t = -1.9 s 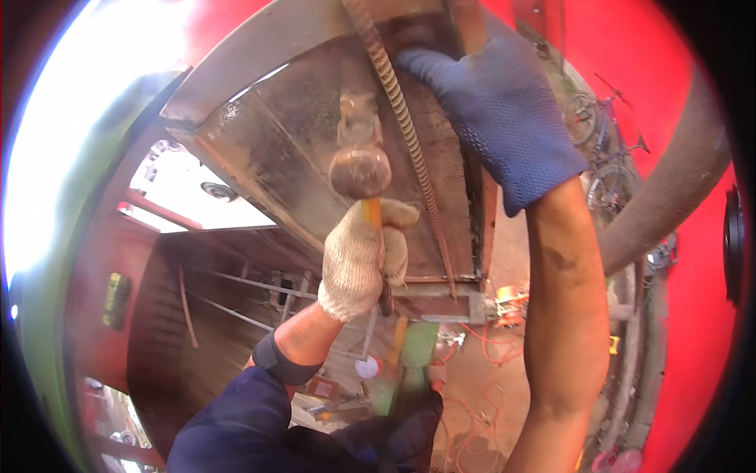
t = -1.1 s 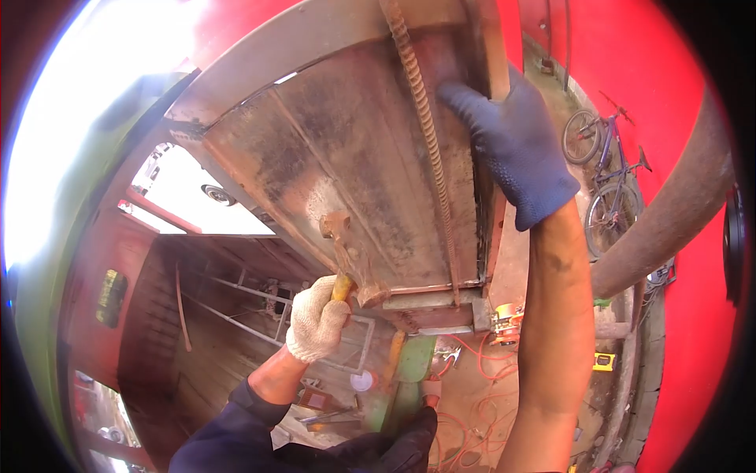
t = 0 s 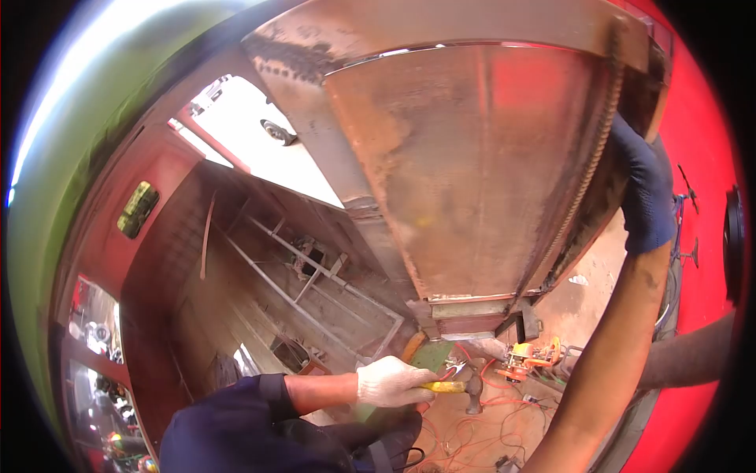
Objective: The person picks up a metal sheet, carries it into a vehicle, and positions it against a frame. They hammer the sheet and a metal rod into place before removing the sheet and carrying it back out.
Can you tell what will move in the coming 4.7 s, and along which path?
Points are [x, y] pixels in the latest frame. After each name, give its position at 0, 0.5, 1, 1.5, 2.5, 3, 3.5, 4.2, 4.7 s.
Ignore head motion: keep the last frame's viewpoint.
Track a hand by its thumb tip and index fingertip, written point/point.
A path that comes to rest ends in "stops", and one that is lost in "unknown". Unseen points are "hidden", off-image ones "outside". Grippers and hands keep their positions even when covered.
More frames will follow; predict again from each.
yellow-handled hammer: [444, 387] [436, 387] [441, 380] [429, 375] [404, 375] [349, 371] [357, 331] [365, 309] [368, 299]
left hand: [428, 394]/[434, 377] [423, 395]/[426, 381] [431, 391]/[435, 371] [423, 384]/[423, 372] [410, 387]/[412, 374] [356, 374]/[364, 357] [366, 342]/[377, 329] [375, 322]/[386, 311] [389, 318]/[392, 302]
right hand: [614, 108]/[599, 92] [612, 122]/[592, 106] [598, 121]/[588, 89] [592, 130]/[591, 84] [541, 267]/[543, 250] [534, 254]/[547, 231] [543, 241]/[545, 245] [551, 242]/[553, 239] [545, 253]/[548, 252]

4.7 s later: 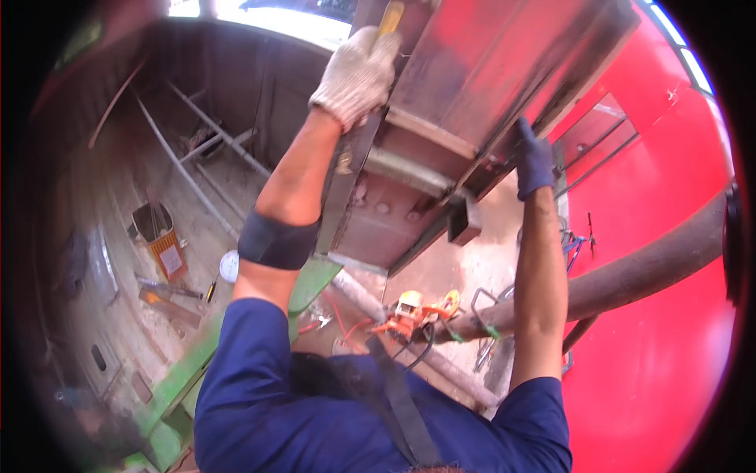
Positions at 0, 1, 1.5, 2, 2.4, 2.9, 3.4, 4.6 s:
yellow-handled hammer: [389, 24] [399, 17] [337, 12] outside [370, 57] [395, 64] outside outside
left hand: [399, 51]/[395, 54] [410, 35]/[406, 50] [358, 22]/[362, 37] outside outside outside outside outside
right hand: [517, 119]/[512, 131] [519, 114]/[519, 111] [501, 135]/[503, 120] [573, 94]/[556, 80] [585, 50]/[560, 41] [581, 51]/[560, 48] [587, 49]/[557, 41] [616, 55]/[571, 24]

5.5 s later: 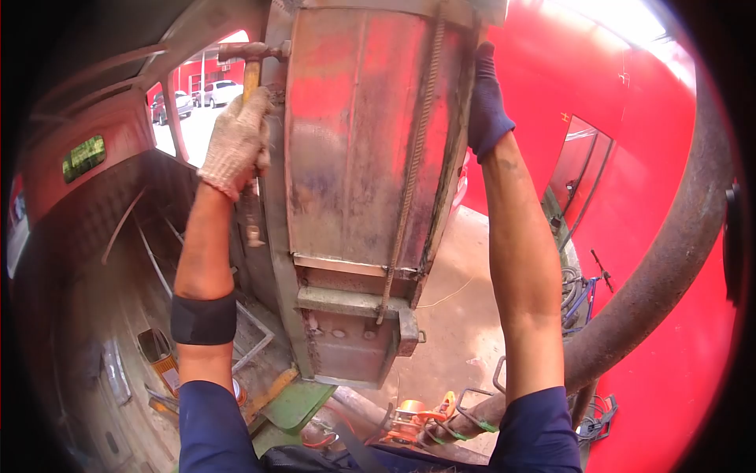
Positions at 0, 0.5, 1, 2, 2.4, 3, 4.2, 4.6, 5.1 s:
yellow-handled hammer: [252, 80] [218, 89] [59, 343] [218, 416] [284, 420] [277, 401] [222, 373] [229, 365] [230, 372]
dark safety glasses: hidden hidden hidden [376, 417] [356, 429] [333, 413] [222, 355] [227, 346] [209, 361]
left hand: [265, 92]/[271, 108] [239, 98]/[249, 107] [48, 360]/[50, 241] [265, 394]/[277, 371] [308, 421]/[314, 414] [299, 403]/[302, 403] [231, 375]/[229, 377] [236, 366]/[233, 365] [228, 374]/[225, 366]

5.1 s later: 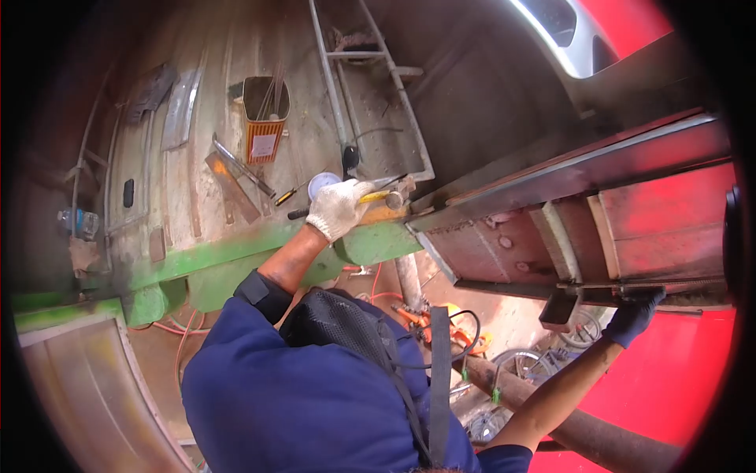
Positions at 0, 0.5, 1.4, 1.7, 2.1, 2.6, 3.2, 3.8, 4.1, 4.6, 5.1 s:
yellow-handled hammer: [373, 196] [375, 256] [381, 211] [390, 234] [536, 271] [658, 250] [701, 232] hidden hidden [715, 183] [688, 123]
metal sheet: [667, 225] [667, 225] [667, 225] [667, 225] [667, 225] [667, 225] [667, 225] [667, 225] [667, 225] [700, 227] [688, 186]
dark safety glasses: [352, 166] [376, 229] hidden hidden hidden hidden hidden hidden hidden hidden hidden
left hand: [368, 197]/[371, 185] [372, 255]/[375, 250] [374, 204]/[370, 203] [387, 242]/[378, 229] [529, 283]/[528, 264] [654, 272]/[644, 249] [698, 253]/[694, 241] unknown
right hand: [657, 289]/[649, 276] [656, 289]/[638, 285] [664, 291]/[653, 275] [662, 287]/[653, 274] [672, 272]/[671, 261] [676, 273]/[675, 260] [676, 271]/[668, 266] [680, 287]/[681, 274] [678, 292]/[682, 279] [674, 287]/[676, 275] [669, 281]/[665, 272]

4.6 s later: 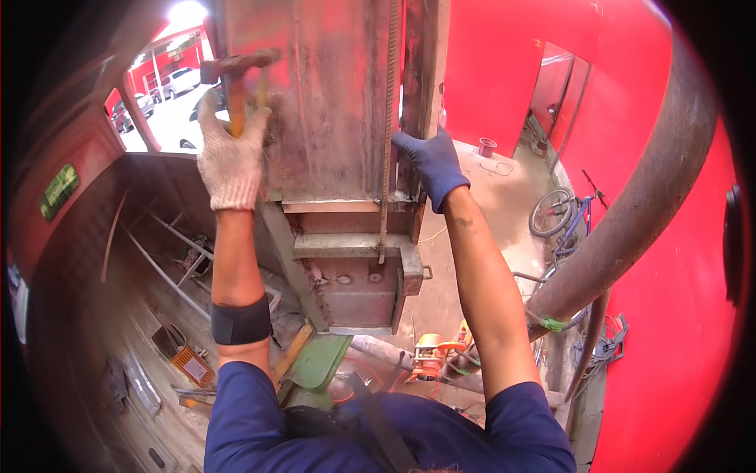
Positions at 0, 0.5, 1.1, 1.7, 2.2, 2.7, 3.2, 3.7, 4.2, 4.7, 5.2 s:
yellow-handled hammer: [237, 101] [219, 114] [112, 245] [258, 327] [255, 335] [258, 353] [255, 347] [252, 358] [259, 359] [276, 353] [287, 344]
metal sheet: [319, 95] [299, 99] [185, 149] [364, 284] [501, 133] [395, 66] [386, 79] [392, 103] [376, 121] [367, 125] [378, 112]
left hand: [267, 103]/[235, 96] [231, 108]/[221, 107] [123, 218]/[122, 214] [270, 327]/[264, 306] [246, 323]/[270, 315] [269, 350]/[269, 341] [264, 347]/[265, 340] [262, 356]/[262, 348] [269, 356]/[269, 347] [286, 353]/[287, 344] [296, 346]/[297, 337]
right hand: [394, 130]/[402, 118] [395, 133]/[401, 132] [410, 169]/[451, 139] [403, 310]/[391, 301] [586, 185]/[549, 157] [427, 21]/[433, 43] [409, 26]/[411, 46] [409, 18]/[412, 40] [399, 20]/[389, 26] [397, 20]/[383, 27] [418, 23]/[421, 47]

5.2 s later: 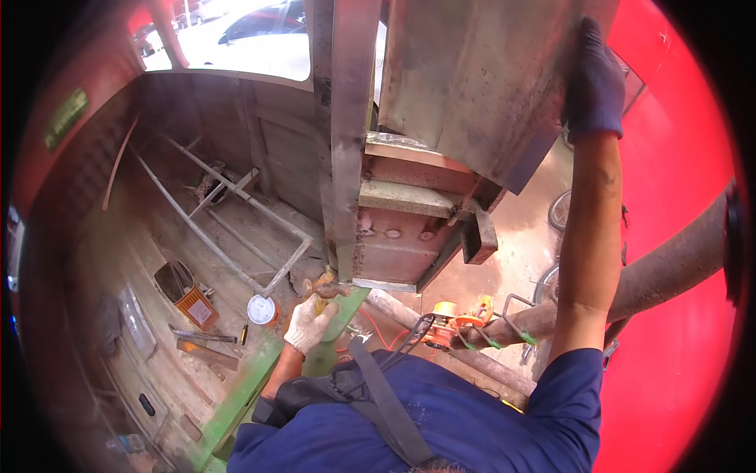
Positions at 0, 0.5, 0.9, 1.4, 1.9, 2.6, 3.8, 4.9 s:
yellow-handled hammer: [321, 299] [313, 311] [316, 318] [323, 329] [322, 322] [320, 327] stops
metal sheet: [484, 71] [479, 74] [478, 74] [494, 40] [492, 26] [484, 21] [491, 49] [481, 30]
left hand: [333, 304]/[332, 293] [324, 312]/[323, 300] [328, 320]/[321, 310] [336, 331]/[332, 320] [333, 328]/[326, 317] [330, 332]/[325, 320] stops
right hand: [589, 18]/[567, 33] [585, 15]/[566, 35] [582, 14]/[565, 33] [581, 22]/[569, 38] [578, 23]/[562, 38] [575, 13]/[559, 22] [576, 11]/[561, 20] outside/[554, 15]

